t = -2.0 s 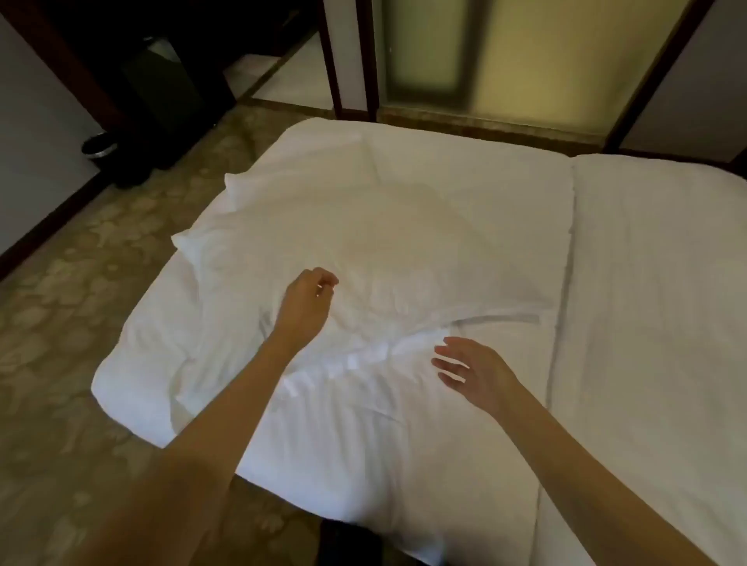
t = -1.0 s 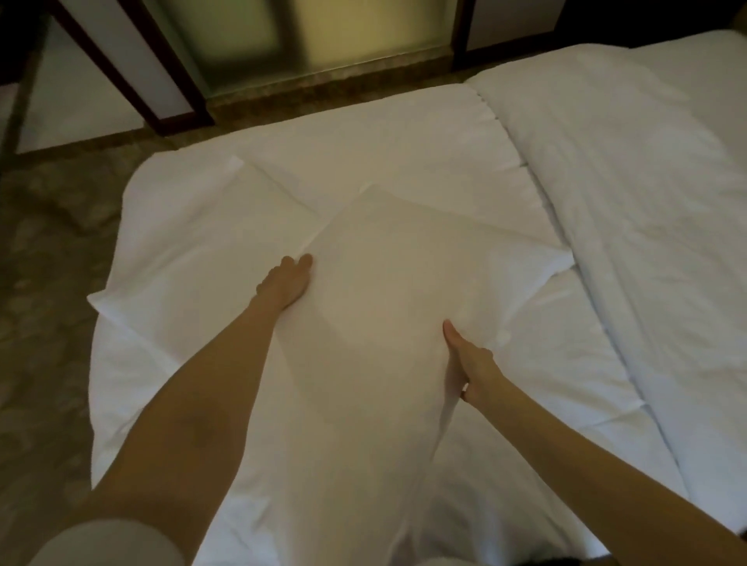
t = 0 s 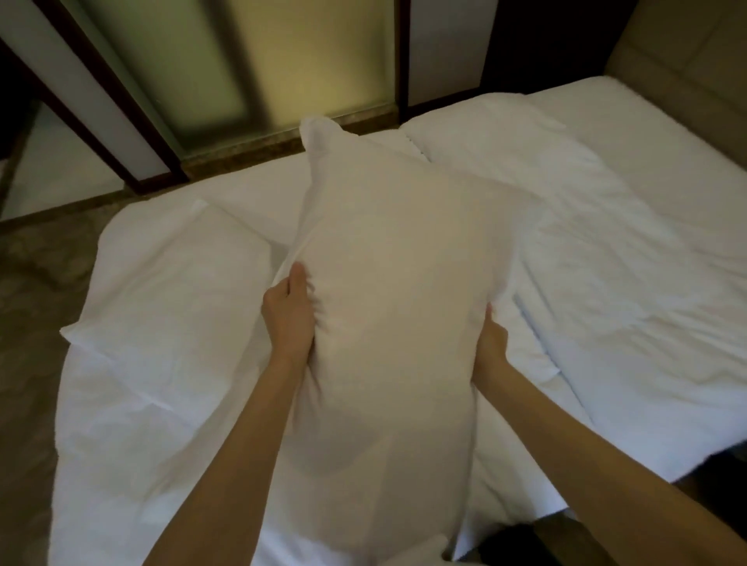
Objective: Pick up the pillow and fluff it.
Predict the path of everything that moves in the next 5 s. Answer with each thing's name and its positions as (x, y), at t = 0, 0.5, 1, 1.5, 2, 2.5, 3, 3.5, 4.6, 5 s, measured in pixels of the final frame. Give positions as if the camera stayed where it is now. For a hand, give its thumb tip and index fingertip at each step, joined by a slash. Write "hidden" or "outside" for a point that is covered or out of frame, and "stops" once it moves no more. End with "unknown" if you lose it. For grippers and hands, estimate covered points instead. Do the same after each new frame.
plump white pillow: (391, 344) (675, 369) outside outside outside outside outside (707, 238) outside outside
left hand: (296, 266)/(310, 299) (497, 335)/(524, 378) (614, 357)/(652, 395) (642, 287)/(671, 318) (736, 264)/outside outside (719, 209)/outside (622, 231)/(613, 243) (656, 159)/(643, 161) (690, 47)/(683, 43)
right hand: (478, 303)/(464, 314) (744, 264)/outside outside outside outside outside outside (722, 197)/(719, 206) outside outside

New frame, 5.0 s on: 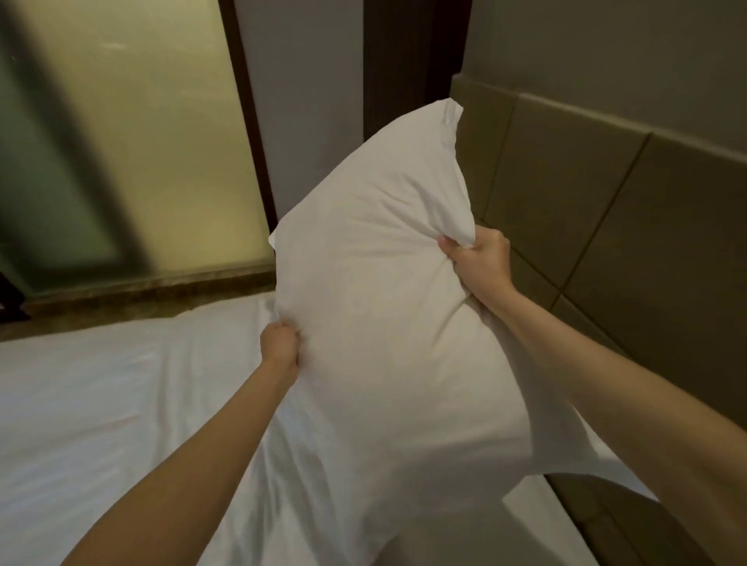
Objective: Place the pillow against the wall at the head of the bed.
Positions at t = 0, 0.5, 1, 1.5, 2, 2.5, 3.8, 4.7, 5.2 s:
plump white pillow: (403, 333) (454, 303) (446, 336) (445, 350) (442, 348) (451, 319) (445, 323) (436, 306) (436, 306)
left hand: (287, 337)/(300, 325) (333, 282)/(337, 277) (349, 299)/(357, 294) (358, 304)/(367, 299) (367, 299)/(377, 297) (337, 280)/(346, 278) (367, 293)/(378, 297) (307, 330)/(335, 338) (227, 480)/(274, 478)
right hand: (443, 238)/(449, 252) (451, 227)/(459, 227) (465, 306)/(482, 303) (496, 325)/(507, 311) (448, 301)/(485, 279) (454, 229)/(450, 233) (527, 294)/(531, 292) (523, 324)/(510, 323) (520, 520)/(500, 507)

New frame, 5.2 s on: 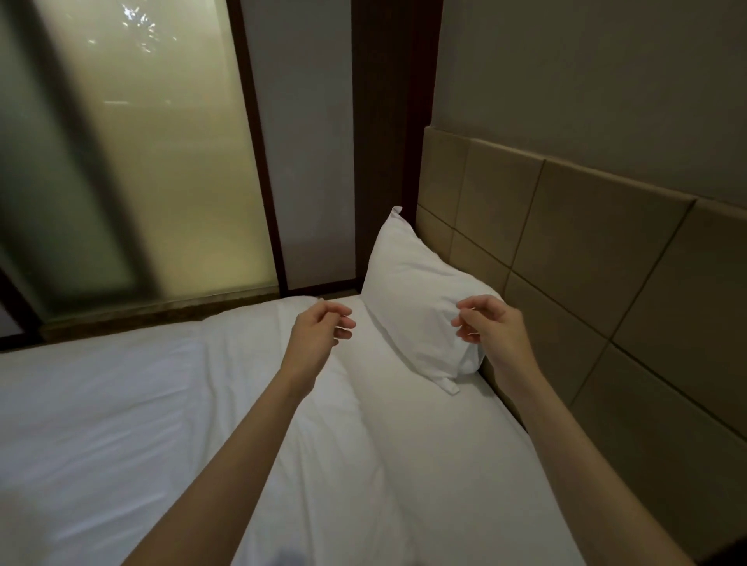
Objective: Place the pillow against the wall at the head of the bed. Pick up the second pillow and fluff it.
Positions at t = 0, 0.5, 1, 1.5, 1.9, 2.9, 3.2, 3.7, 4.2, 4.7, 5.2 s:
flatter white pillow: (16, 525) (16, 525) (16, 525) (16, 525) (16, 525) (16, 525) (16, 525) outside outside outside outside
left hand: (332, 310)/(352, 312) (295, 433)/(318, 423) outside outside outside outside outside outside outside outside outside
right hand: (466, 314)/(457, 310) (422, 407)/(415, 405) (207, 561)/(186, 564) outside outside outside outside outside outside outside outside

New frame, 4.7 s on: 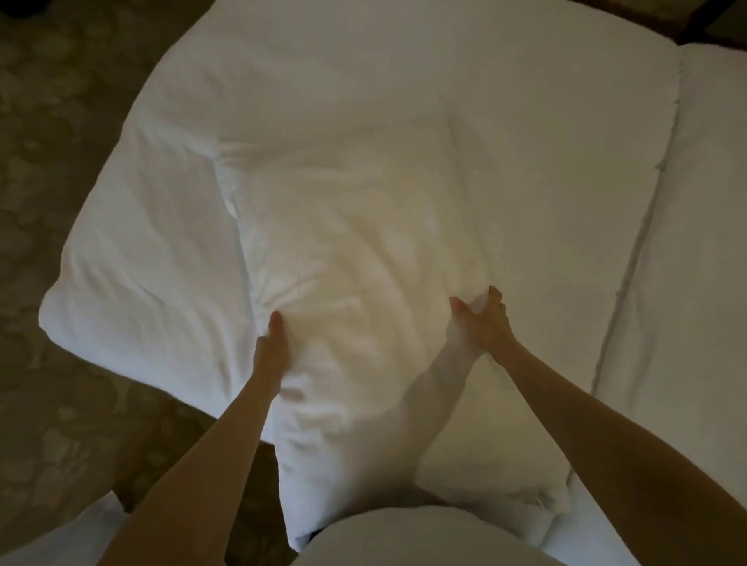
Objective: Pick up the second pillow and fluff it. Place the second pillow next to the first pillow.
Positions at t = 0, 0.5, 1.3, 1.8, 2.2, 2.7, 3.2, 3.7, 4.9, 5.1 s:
flatter white pillow: (373, 321) (373, 313) (567, 384) outside outside outside outside outside outside outside
left hand: (273, 309)/(276, 329) (275, 265)/(288, 270) (546, 315)/(492, 283) unknown
right hand: (448, 291)/(487, 293) (425, 249)/(461, 259) outside unknown

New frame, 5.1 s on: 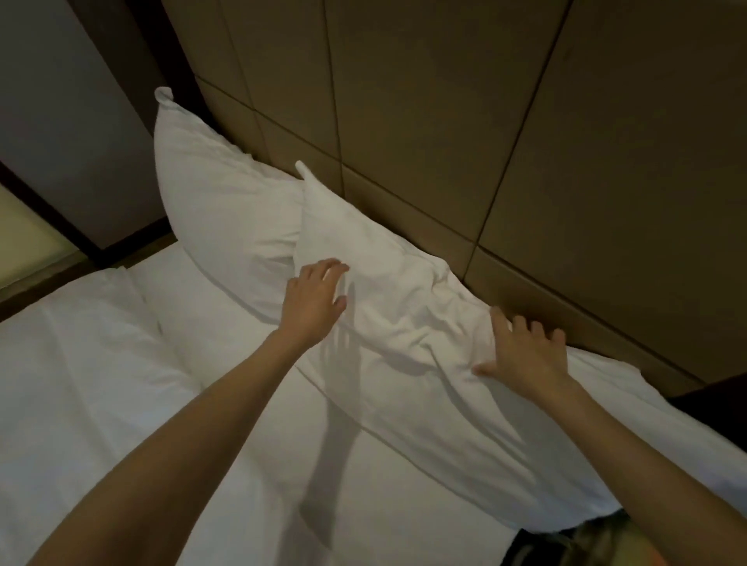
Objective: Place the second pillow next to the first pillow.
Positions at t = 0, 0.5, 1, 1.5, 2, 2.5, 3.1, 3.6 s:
flatter white pillow: (444, 368) (468, 385) (450, 353) (453, 378) (477, 388) (498, 416) (538, 455) (541, 485)
left hand: (345, 293)/(345, 263) (365, 266)/(374, 243) (382, 288)/(392, 243) (373, 305)/(392, 265) (389, 325)/(391, 308) (383, 369)/(381, 348) (398, 417)/(391, 393) (405, 480)/(398, 450)
right hand: (473, 363)/(496, 306) (522, 317)/(504, 293) (533, 374)/(551, 330) (558, 369)/(551, 352) (608, 380)/(596, 359) (634, 423)/(641, 397) (725, 443)/(710, 442) (682, 462)/(666, 465)

